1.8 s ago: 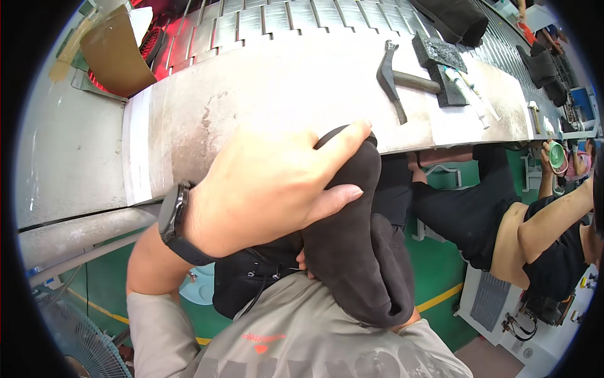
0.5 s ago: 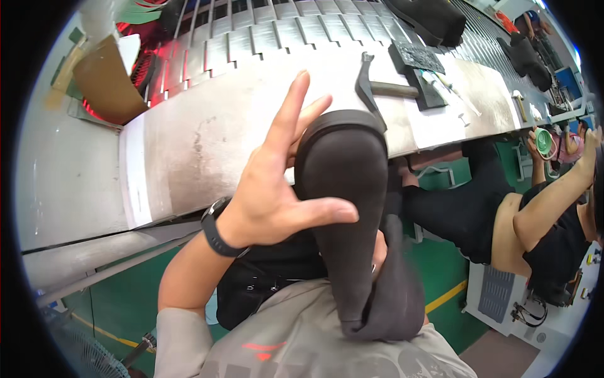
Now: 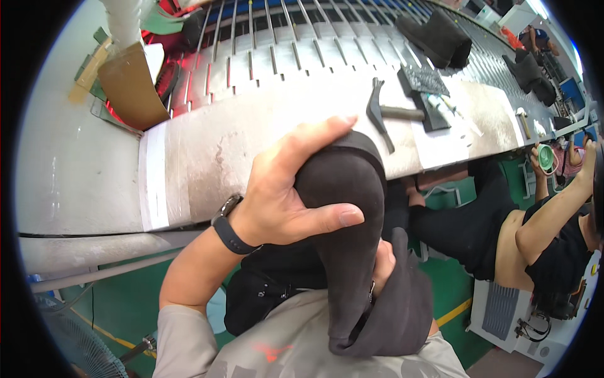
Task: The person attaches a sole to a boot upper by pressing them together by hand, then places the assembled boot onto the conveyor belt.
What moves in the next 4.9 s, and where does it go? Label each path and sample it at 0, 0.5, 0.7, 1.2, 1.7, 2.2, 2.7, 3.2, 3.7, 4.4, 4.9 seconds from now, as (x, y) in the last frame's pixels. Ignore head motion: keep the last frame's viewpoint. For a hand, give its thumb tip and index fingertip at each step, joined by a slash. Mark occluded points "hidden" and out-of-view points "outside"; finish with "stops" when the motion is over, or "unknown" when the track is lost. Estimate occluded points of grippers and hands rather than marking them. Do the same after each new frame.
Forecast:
black suede boot upper: (357, 248) (298, 100) (313, 99) (305, 91) (301, 93) (295, 99) (292, 94) (299, 105) (280, 125) (240, 105) (266, 98)
black rubber boot sole: (359, 144) (338, 74) (350, 75) (342, 67) (332, 75) (324, 68) (315, 58) (330, 81) (344, 111) (324, 92) (333, 94)
left hand: (353, 221)/(327, 86) (321, 115)/(286, 60) (328, 106)/(293, 56) (318, 110)/(286, 60) (319, 108)/(280, 60) (311, 112)/(276, 52) (309, 106)/(272, 57) (324, 134)/(298, 56) (289, 217)/(279, 149) (250, 70)/(224, 22) (293, 77)/(287, 21)
right hand: (356, 233)/(346, 214) (312, 155)/(331, 124) (351, 78)/(370, 44) (318, 30)/(317, 9) (308, 33)/(312, 15) (301, 72)/(314, 29) (305, 72)/(312, 34) outside/(283, 4) outside/(323, 31) (338, 61)/(305, 78) (391, 30)/(369, 21)

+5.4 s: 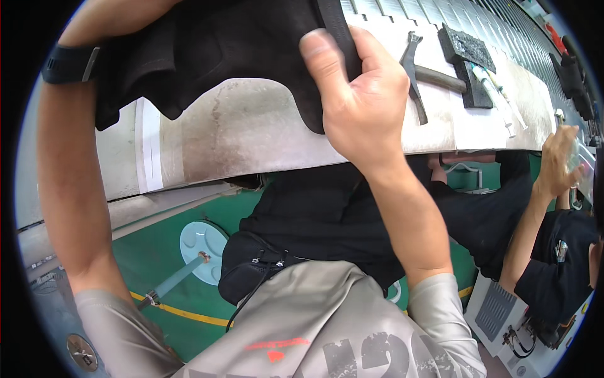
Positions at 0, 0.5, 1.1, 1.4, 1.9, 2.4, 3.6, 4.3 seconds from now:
black suede boot upper: (250, 43) (239, 45) (242, 47) (252, 40) (244, 46) (255, 50) (262, 284) (238, 259)
black rubber boot sole: (342, 38) (323, 36) (323, 40) (355, 26) (341, 18) (358, 10) (311, 327) (301, 333)
left hand: outside outside outside outside outside (279, 7)/outside (283, 295)/(229, 253) (246, 282)/(233, 262)
right hand: (309, 36)/(324, 35) (289, 82)/(332, 24) (296, 99)/(325, 32) outside outside outside (371, 356)/(312, 282) (344, 371)/(309, 331)

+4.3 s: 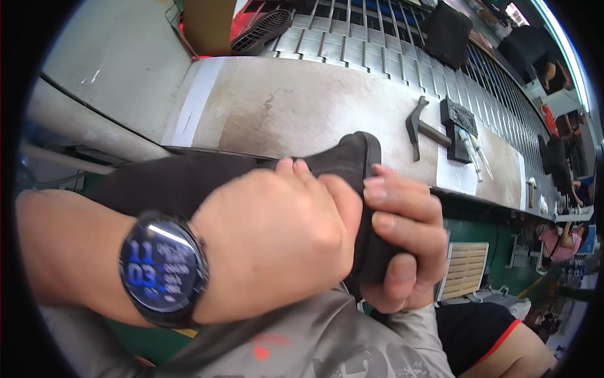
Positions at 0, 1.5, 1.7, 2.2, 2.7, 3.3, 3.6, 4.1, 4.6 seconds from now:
black suede boot upper: (335, 165) (307, 111) (309, 111) (312, 112) (309, 116) (297, 95) (273, 80) (333, 129) (340, 135)
black rubber boot sole: (372, 217) (345, 140) (348, 141) (351, 136) (350, 137) (339, 123) (332, 102) (370, 138) (376, 150)
left hand: (305, 206)/(305, 185) (321, 156)/(314, 124) (321, 158)/(315, 123) (322, 162)/(315, 133) (327, 185)/(315, 136) (336, 154)/(313, 102) (259, 62)/(274, 52) (354, 62)/(341, 73) (356, 75)/(351, 78)
right hand: (394, 262)/(381, 210) (367, 142)/(359, 125) (369, 144)/(362, 126) (377, 147)/(374, 90) (375, 137)/(371, 92) (345, 93)/(359, 81) (353, 75)/(353, 113) (382, 59)/(365, 72) (372, 71)/(369, 87)

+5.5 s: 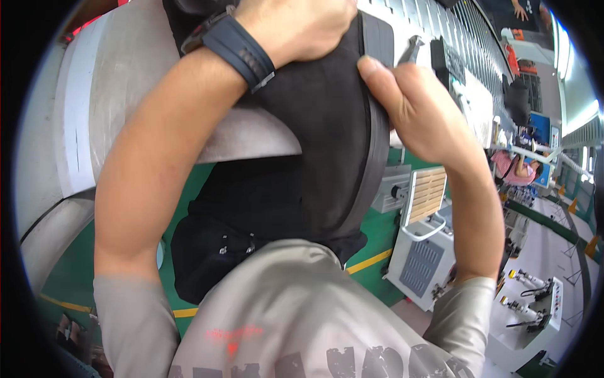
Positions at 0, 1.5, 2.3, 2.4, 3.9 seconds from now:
black suede boot upper: (316, 104) (327, 31) (498, 221) (497, 221) (462, 256)
black rubber boot sole: (377, 123) (384, 71) (507, 239) (505, 238) (429, 308)
right hand: (362, 65)/(386, 102) (327, 158)/(372, 134) (510, 243)/(518, 206) (506, 240)/(515, 211) (360, 277)/(470, 227)

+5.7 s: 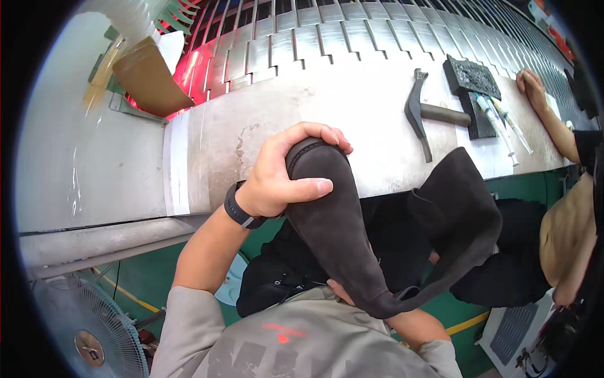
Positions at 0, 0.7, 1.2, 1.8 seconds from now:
black suede boot upper: (349, 241) (335, 233) outside outside
black rubber boot sole: (307, 145) (303, 128) (366, 50) (326, 27)
left hand: (323, 188)/(333, 137) (317, 154)/(324, 120) (322, 86)/(329, 83) (354, 149)/(342, 145)
right hand: (331, 272)/(352, 230) (343, 273)/(369, 232) unknown

